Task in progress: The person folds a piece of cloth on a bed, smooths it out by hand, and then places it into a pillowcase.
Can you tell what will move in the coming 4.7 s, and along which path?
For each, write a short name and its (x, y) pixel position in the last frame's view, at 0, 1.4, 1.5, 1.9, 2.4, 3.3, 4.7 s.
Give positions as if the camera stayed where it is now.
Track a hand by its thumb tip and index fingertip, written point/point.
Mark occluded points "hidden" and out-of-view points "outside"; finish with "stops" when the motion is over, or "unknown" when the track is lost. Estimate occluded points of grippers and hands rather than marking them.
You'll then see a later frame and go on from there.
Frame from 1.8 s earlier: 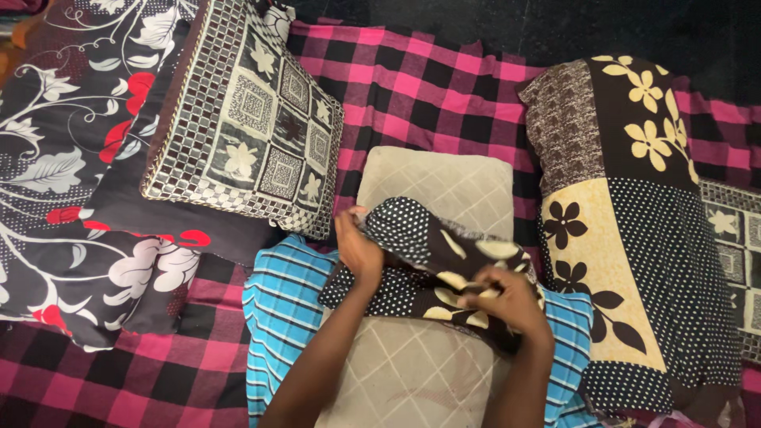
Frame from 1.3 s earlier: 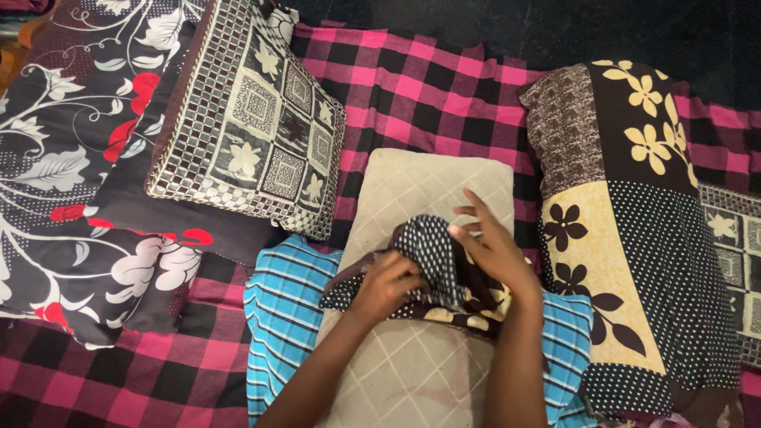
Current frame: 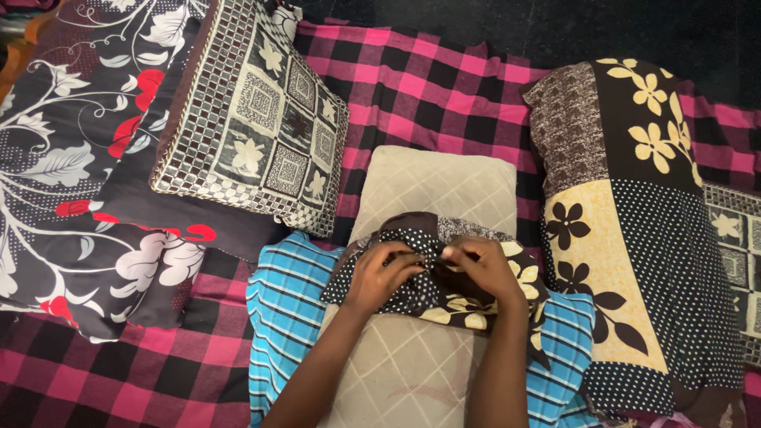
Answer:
brown floral patchwork pillowcase: (436, 271) (436, 256) (436, 255) (438, 253) (442, 236) (449, 256) (454, 289)
left hand: (421, 273)/(417, 254) (429, 283)/(412, 281) (419, 270)/(402, 274) (427, 289)/(398, 283) (391, 242)/(377, 232) (344, 250)/(337, 253) (367, 197)/(367, 199)
right hand: (445, 253)/(446, 255) (434, 223)/(436, 207) (431, 225)/(432, 216) (475, 190)/(475, 184) (522, 158)/(526, 140) (580, 272)/(568, 244) (598, 232)/(604, 230)

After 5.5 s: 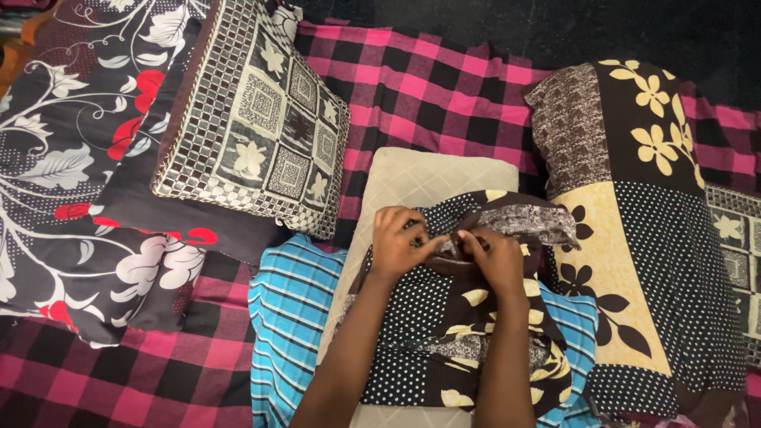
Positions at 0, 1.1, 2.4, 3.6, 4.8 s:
left hand: (441, 237)/(419, 237) (462, 251)/(458, 224) (455, 224)/(455, 220) (436, 220)/(432, 214) (432, 188)/(415, 172)
right hand: (463, 238)/(469, 237) (500, 219)/(505, 207) (461, 237)/(475, 223) (451, 221)/(451, 207) (502, 242)/(518, 229)

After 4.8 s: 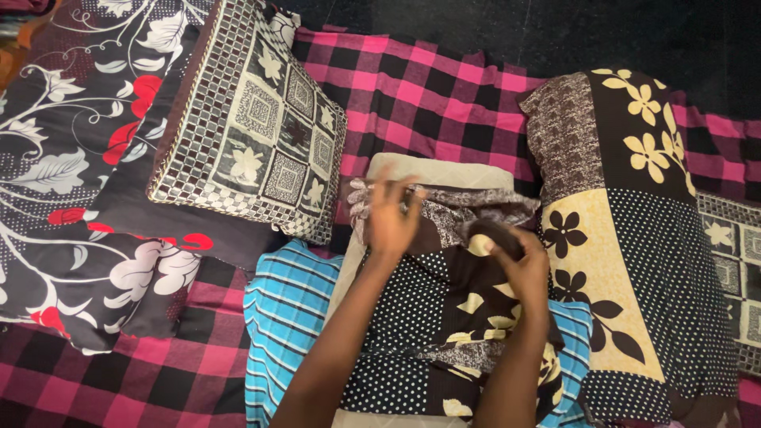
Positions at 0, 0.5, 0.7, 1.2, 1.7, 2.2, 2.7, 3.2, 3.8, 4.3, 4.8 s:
brown floral patchwork pillowcase: (446, 300) (437, 300) (435, 292) (442, 294) (446, 283) (447, 276) (437, 280) (434, 278) (434, 271) (468, 172) (449, 158)
left hand: (426, 191)/(409, 175) (448, 175)/(456, 177) (404, 143)/(415, 156) (463, 191)/(427, 145) (361, 201)/(348, 194) (368, 191)/(376, 178) (400, 283)/(371, 222) (370, 325)/(376, 273) (362, 271)/(364, 244) (386, 136)/(367, 81) (400, 182)/(358, 168)
right hand: (496, 244)/(511, 231) (456, 306)/(449, 262) (479, 306)/(493, 266) (490, 282)/(510, 258) (536, 262)/(552, 257) (509, 266)/(523, 264) (494, 290)/(522, 242) (504, 336)/(511, 276) (498, 281)/(506, 265) (545, 157)/(562, 120) (504, 215)/(527, 237)

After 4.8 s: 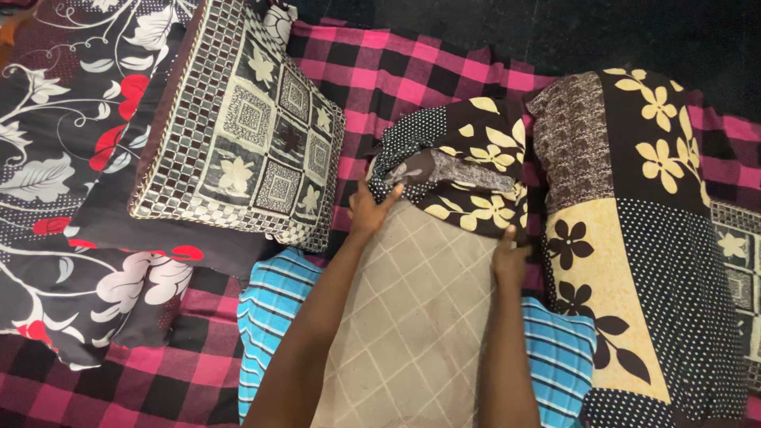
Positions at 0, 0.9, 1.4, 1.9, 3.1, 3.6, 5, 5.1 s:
brown floral patchwork pillowcase: (452, 166) (437, 177) (437, 177) (437, 177) (449, 174) (453, 169) (448, 190) (454, 189)
beige diamond-patterned pillow: (416, 321) (477, 349) (504, 353) (494, 336) (491, 321) stops
left hand: (400, 190)/(357, 173) (411, 290)/(358, 264) (436, 396)/(403, 344) (356, 246)/(345, 231) (395, 239)/(379, 223) (381, 222)/(376, 217) (365, 260)/(366, 255) (366, 257)/(365, 254)
right hand: (509, 226)/(533, 248) (511, 275)/(531, 231) (514, 281)/(552, 268) (569, 292)/(568, 284) (464, 232)/(459, 223) (446, 230)/(441, 220) (520, 201)/(519, 193) (536, 193)/(531, 188)

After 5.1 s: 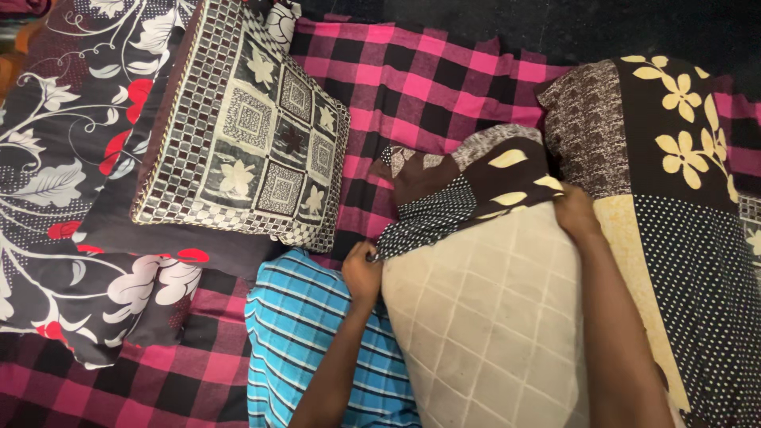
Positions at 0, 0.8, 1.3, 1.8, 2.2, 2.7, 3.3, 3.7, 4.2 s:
brown floral patchwork pillowcase: (464, 190) (456, 204) (450, 198) (452, 194) (449, 195) (452, 195) (463, 192) (469, 202) (465, 224)
beige diamond-patterned pillow: (499, 327) (499, 327) (491, 328) (497, 321) (493, 317) (496, 318) (497, 322) (498, 326) (508, 343)
left hand: (374, 259)/(373, 256) (364, 291)/(353, 289) (374, 299)/(372, 282) (390, 276)/(381, 259) (396, 275)/(378, 248) (405, 273)/(383, 245) (390, 270)/(381, 245) (390, 283)/(388, 277) (404, 322)/(401, 320)
right hand: (554, 191)/(550, 185) (549, 198)/(539, 176) (517, 200)/(514, 182) (523, 201)/(510, 182) (545, 190)/(538, 180) (551, 211)/(542, 211) (570, 222)/(573, 232) (591, 258)/(587, 255) (587, 237)/(578, 231)

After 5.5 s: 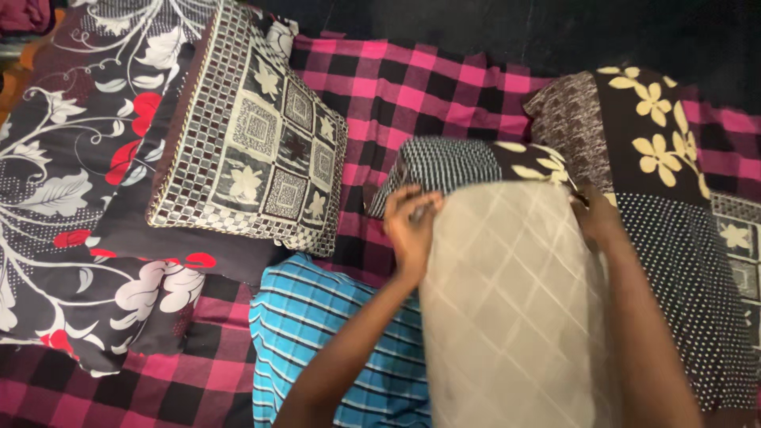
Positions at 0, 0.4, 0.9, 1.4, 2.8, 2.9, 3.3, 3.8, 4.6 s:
brown floral patchwork pillowcase: (470, 164) (445, 172) (446, 192) (437, 197) (443, 199) (447, 200) (453, 203) (474, 79) (445, 148)
beige diamond-patterned pillow: (517, 303) (423, 302) (422, 311) (417, 316) (423, 316) (423, 316) (422, 317) (450, 274) (411, 293)
left hand: (440, 206)/(434, 193) (383, 193)/(379, 186) (378, 225)/(376, 221) (372, 234)/(367, 229) (372, 222)/(360, 217) (371, 224)/(361, 214) (379, 223)/(377, 219) (468, 175)/(467, 129) (396, 201)/(370, 175)
right hand: (568, 204)/(574, 189) (515, 224)/(517, 215) (511, 256)/(512, 250) (453, 234)/(457, 234) (519, 266)/(516, 260) (522, 281)/(523, 273) (505, 282)/(521, 284) (474, 259)/(500, 246) (523, 241)/(530, 241)

